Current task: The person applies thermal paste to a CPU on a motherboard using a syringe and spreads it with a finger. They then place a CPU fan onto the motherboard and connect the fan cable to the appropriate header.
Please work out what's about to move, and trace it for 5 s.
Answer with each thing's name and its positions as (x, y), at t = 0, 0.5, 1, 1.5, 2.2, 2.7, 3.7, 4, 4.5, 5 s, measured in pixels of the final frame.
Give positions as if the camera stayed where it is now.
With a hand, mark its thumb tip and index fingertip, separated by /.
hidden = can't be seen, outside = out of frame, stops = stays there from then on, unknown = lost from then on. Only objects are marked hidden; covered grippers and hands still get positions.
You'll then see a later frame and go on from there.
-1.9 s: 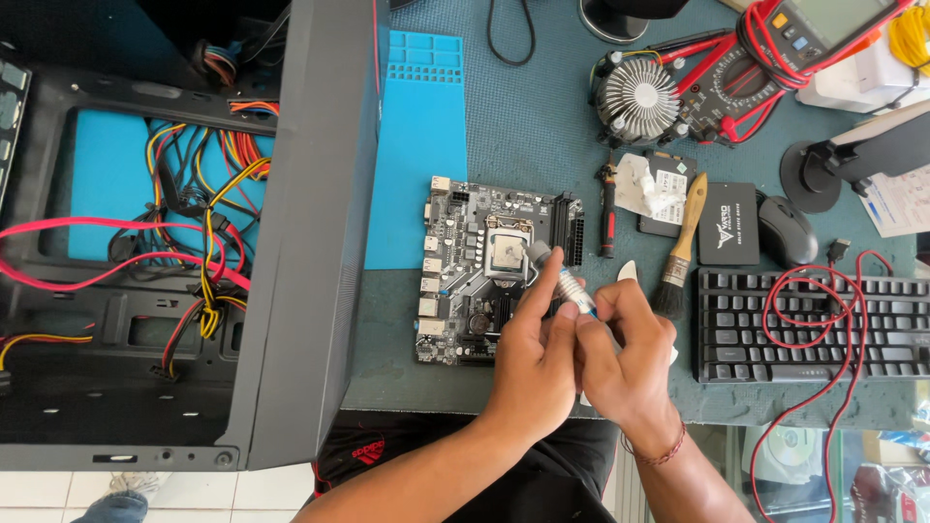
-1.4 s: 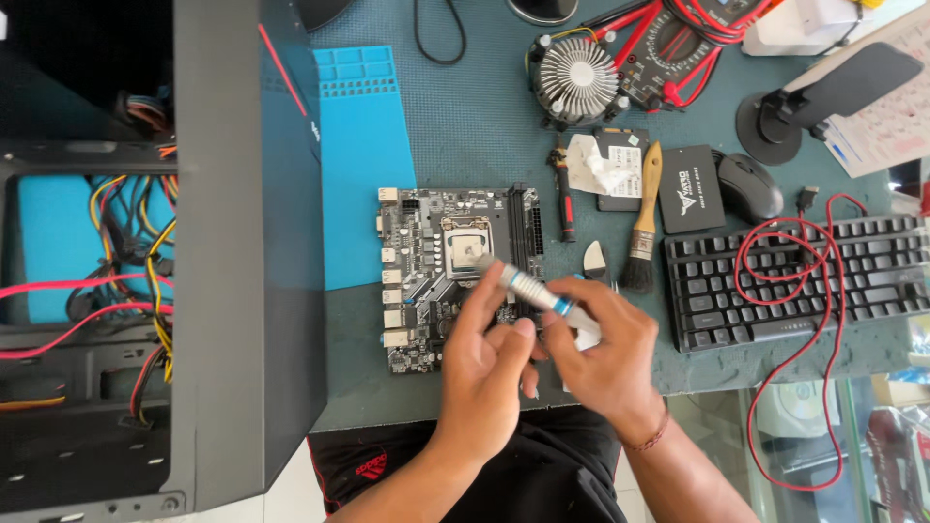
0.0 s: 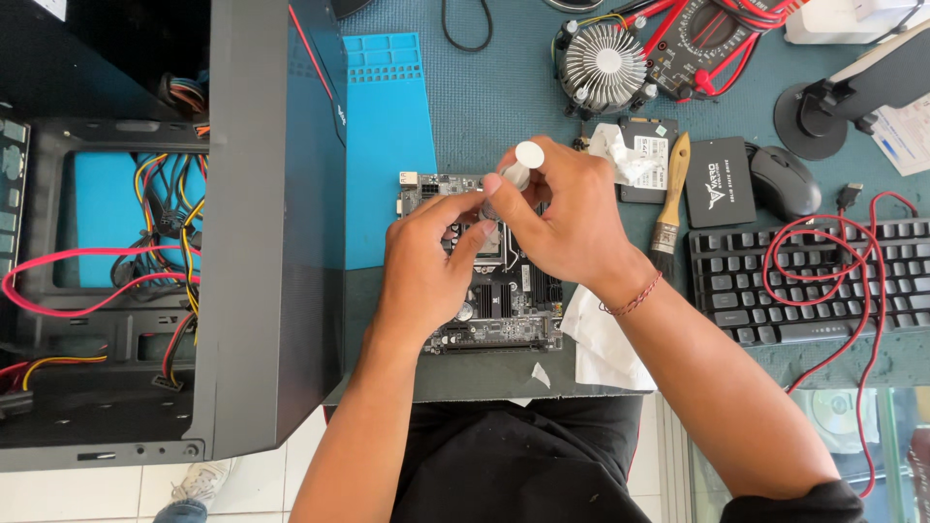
thermal paste syringe: (513, 177) (507, 192) (507, 197) (510, 207) (635, 204) (748, 311) (670, 339) (624, 351) (620, 368) (605, 368)
small blue syringe cap: hidden hidden hidden hidden (598, 268) (598, 268) (547, 337) (508, 349) (522, 356) (513, 353)
left hand: (488, 220)/(491, 194) (487, 225)/(493, 202) (485, 229)/(491, 201) (481, 229)/(492, 204) (456, 217)/(462, 193) (590, 276)/(590, 267) (539, 340)/(544, 329) (501, 352)/(509, 335) (514, 358)/(524, 344) (507, 361)/(516, 346)
right hand: (492, 174)/(506, 178) (487, 191)/(497, 191) (486, 196)/(490, 196) (486, 206)/(495, 201) (697, 183)/(662, 197) (787, 312)/(743, 306) (685, 315)/(651, 313) (653, 317)/(621, 321) (648, 325)/(614, 328) (639, 336)/(601, 331)

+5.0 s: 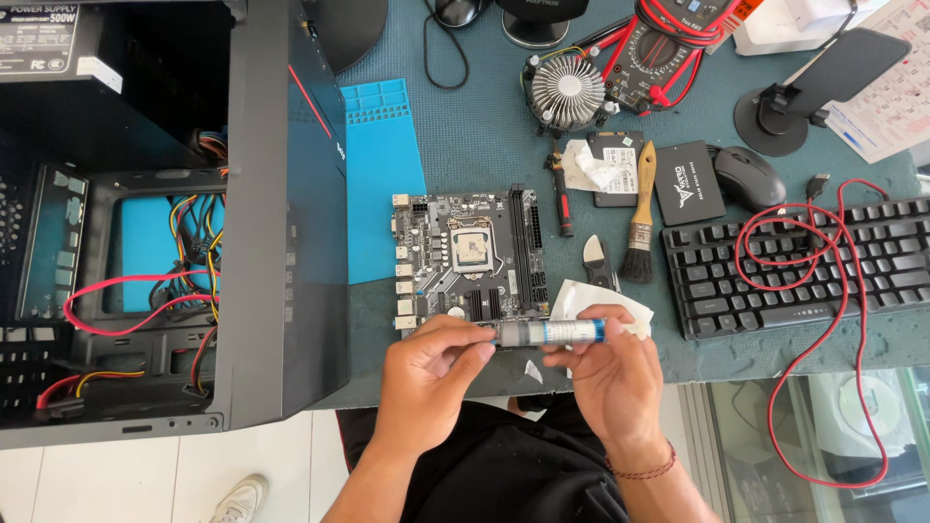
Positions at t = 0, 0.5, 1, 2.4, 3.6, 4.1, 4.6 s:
thermal paste syringe: (559, 333) (534, 375) (550, 374) (585, 261) (558, 280) stops
small blue syringe cap: (488, 334) (476, 384) (494, 385) (560, 233) (551, 235) stops
Intel CPU cooler fan with cable: (567, 90) (567, 90) (567, 90) (567, 90) (553, 47) (513, 262) (535, 311)
left hand: (488, 348)/(496, 334) (475, 389)/(477, 389) (499, 394)/(489, 391) (450, 305)/(466, 316) (410, 302)/(415, 301) (454, 327)/(441, 255) (508, 392)/(475, 277)
right hand: (612, 321)/(579, 320) (550, 376)/(557, 375) (562, 390)/(555, 391) (578, 294)/(591, 291) (514, 67)/outside (561, 289)/(518, 195) (601, 360)/(534, 227)

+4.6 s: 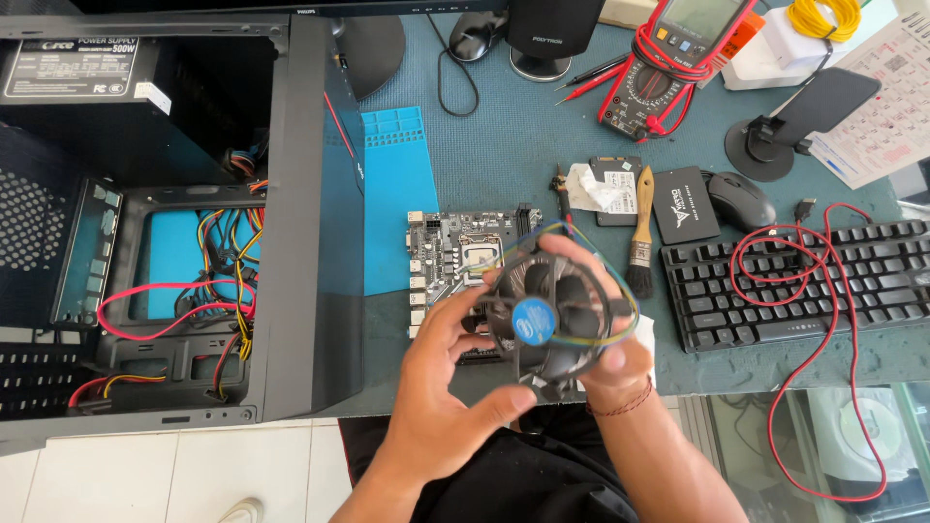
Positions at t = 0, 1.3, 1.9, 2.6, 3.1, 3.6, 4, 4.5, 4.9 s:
Intel CPU cooler fan with cable: (546, 315) (521, 391) (511, 352) (483, 356) (484, 262) (480, 253) (472, 252) stops
left hand: (524, 386)/(491, 284) (501, 433)/(506, 325) (475, 386)/(461, 322) (466, 381)/(446, 318) (468, 284)/(446, 234) (460, 273)/(439, 224) (453, 272)/(430, 225) (445, 264)/(411, 219) (447, 266)/(435, 225)
right hand: (609, 357)/(545, 240) (560, 395)/(554, 346) (548, 361)/(546, 327) (538, 362)/(537, 348) (539, 248)/(544, 248) (555, 255)/(541, 236) (563, 266)/(548, 238) (546, 307)/(521, 278) (559, 313)/(530, 291)

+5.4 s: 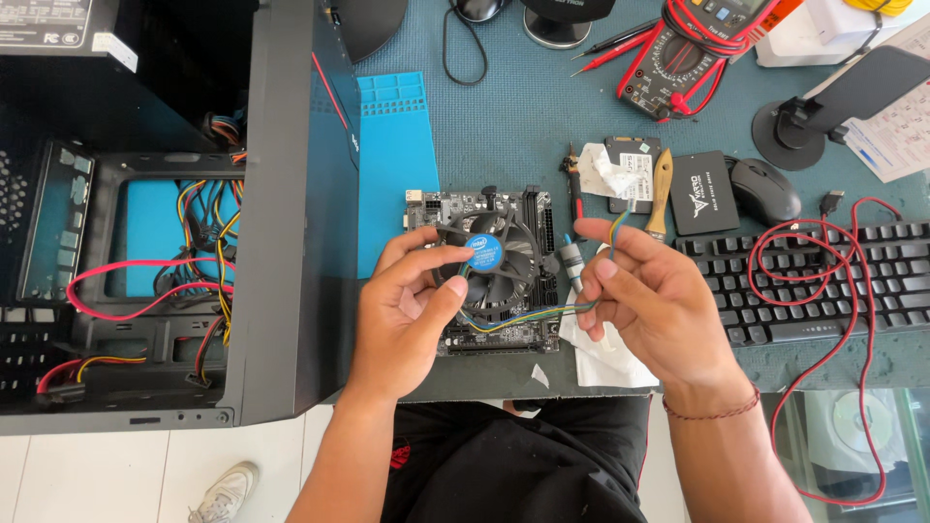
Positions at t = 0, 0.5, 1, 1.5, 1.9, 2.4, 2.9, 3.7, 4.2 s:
Intel CPU cooler fan with cable: (484, 259) (481, 257) (500, 275) (496, 280) (499, 297) (519, 316) (508, 306) (504, 280) (521, 213)
left hand: (457, 282)/(463, 254) (457, 281)/(470, 257) (471, 324)/(478, 279) (475, 340)/(484, 290) (487, 353)/(497, 320) (521, 370)/(525, 351) (520, 362)/(508, 339) (523, 339)/(499, 306) (427, 307)/(409, 278)
right hand: (604, 266)/(580, 232) (567, 313)/(548, 274) (594, 285)/(580, 251) (570, 278)/(552, 260) (555, 272)/(533, 259) (549, 261)/(534, 253) (531, 249)/(522, 253) (525, 358)/(498, 216) (532, 273)/(505, 164)

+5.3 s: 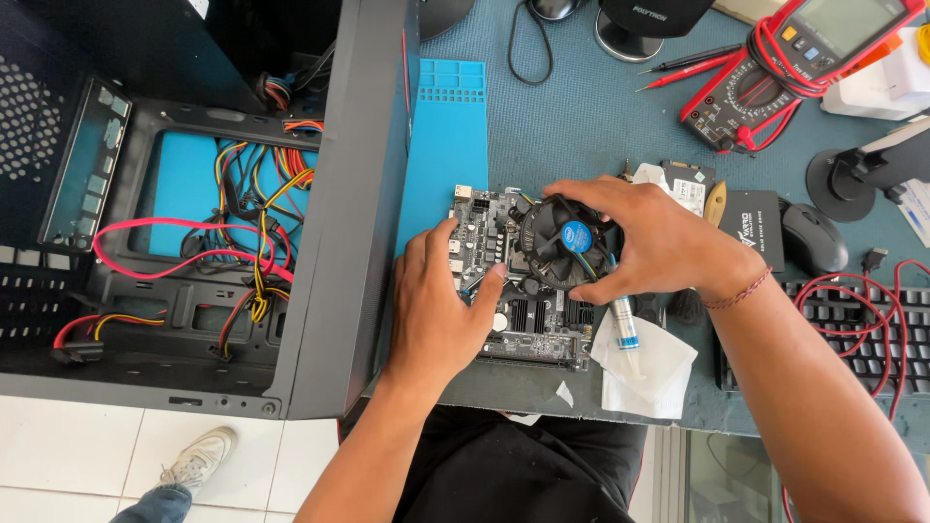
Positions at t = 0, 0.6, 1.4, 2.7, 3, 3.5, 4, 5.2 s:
Intel CPU cooler fan with cable: (568, 241) (563, 241) (574, 242) (539, 239) (537, 241) (534, 245) (531, 248) (534, 253)
left hand: (495, 268)/(454, 221) (465, 219)/(445, 214) (492, 226)/(451, 205) (467, 230)/(443, 203) (468, 230)/(443, 204) (490, 307)/(490, 278) (488, 299)/(490, 282) (491, 294)/(489, 302)
right hand: (577, 298)/(545, 189) (571, 298)/(539, 191) (576, 301)/(555, 190) (551, 292)/(522, 193) (545, 295)/(521, 194) (539, 301)/(519, 198) (530, 302)/(519, 197) (574, 297)/(568, 296)

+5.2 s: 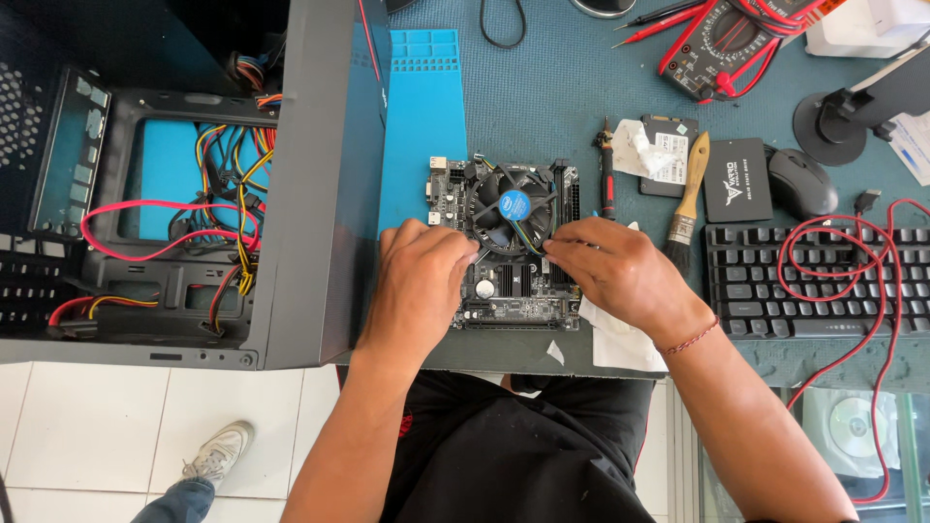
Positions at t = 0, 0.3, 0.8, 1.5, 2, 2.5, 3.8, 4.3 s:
left hand: (472, 255)/(470, 263) (473, 255)/(475, 256) (473, 254)/(474, 246) (479, 258)/(474, 260) (474, 258)/(473, 265) (472, 258)/(471, 264) (473, 188)/(441, 163) (468, 170)/(428, 169)
right hand: (555, 252)/(549, 252) (554, 253)/(551, 253) (556, 254)/(558, 255) (558, 252)/(558, 259) (559, 248)/(564, 262) (558, 248)/(565, 260) (577, 174)/(603, 165) (556, 184)/(585, 174)

